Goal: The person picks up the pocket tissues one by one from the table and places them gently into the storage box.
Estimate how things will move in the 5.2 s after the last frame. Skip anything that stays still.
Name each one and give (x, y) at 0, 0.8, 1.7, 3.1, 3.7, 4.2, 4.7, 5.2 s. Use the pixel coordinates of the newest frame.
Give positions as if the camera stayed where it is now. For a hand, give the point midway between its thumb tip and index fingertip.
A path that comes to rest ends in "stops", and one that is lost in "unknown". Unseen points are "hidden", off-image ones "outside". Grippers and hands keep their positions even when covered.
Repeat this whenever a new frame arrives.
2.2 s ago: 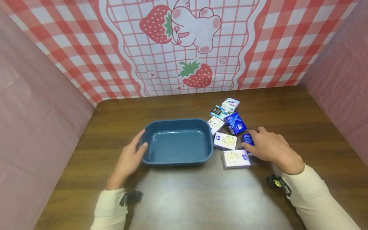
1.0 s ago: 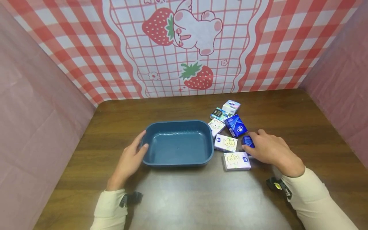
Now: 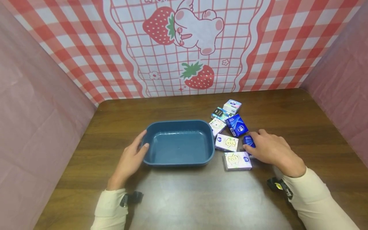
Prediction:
blue pocket tissue pack: (249, 142) (249, 141) (250, 139) (248, 135) (245, 135) (240, 136) (235, 137) (228, 137)
right hand: (249, 141) (250, 141) (251, 137) (248, 132) (245, 132) (240, 132) (235, 134) (228, 133)

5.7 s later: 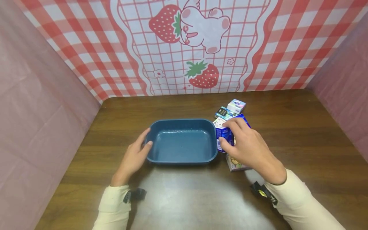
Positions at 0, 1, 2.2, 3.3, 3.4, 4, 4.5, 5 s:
blue pocket tissue pack: (224, 138) (211, 139) (202, 147) (192, 145) stops
right hand: (225, 133) (211, 136) (202, 147) (210, 149) (211, 150) (223, 150) (226, 152) (228, 154)

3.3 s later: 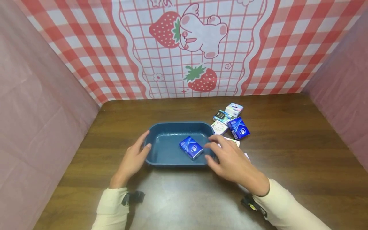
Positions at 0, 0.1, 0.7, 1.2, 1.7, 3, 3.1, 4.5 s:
right hand: (208, 151) (209, 151) (221, 152) (224, 154) (226, 155) (232, 157) (232, 157) (229, 164)

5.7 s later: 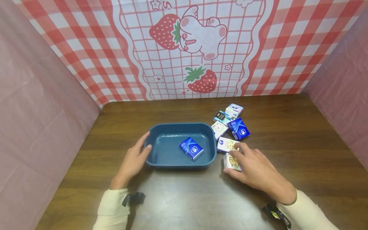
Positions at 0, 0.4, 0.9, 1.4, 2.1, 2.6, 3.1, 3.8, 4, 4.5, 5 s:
white and lilac cartoon tissue pack: (233, 162) (233, 162) (235, 158) (235, 155) (234, 153) (231, 148) (226, 144) (220, 143) (218, 143) (212, 142) (208, 142)
right hand: (230, 162) (230, 159) (232, 156) (232, 153) (231, 150) (228, 145) (224, 142) (217, 141) (214, 140) (209, 140) (206, 139)

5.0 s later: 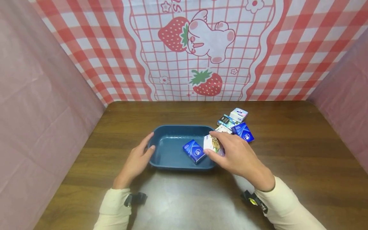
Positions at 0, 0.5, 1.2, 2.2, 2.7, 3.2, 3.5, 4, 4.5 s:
white and lilac cartoon tissue pack: (213, 145) (209, 145) (201, 150) (193, 155) (190, 157) stops
right hand: (210, 142) (205, 143) (197, 147) (190, 152) (187, 154) stops

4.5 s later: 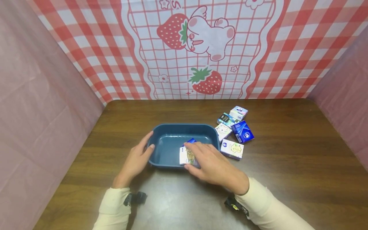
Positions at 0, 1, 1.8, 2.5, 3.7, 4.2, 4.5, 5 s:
white and lilac cartoon tissue pack: (189, 156) (188, 156) (179, 156) stops
right hand: (188, 155) (188, 155) (189, 155) (205, 149) (235, 136) (239, 134) (240, 133) (241, 132)

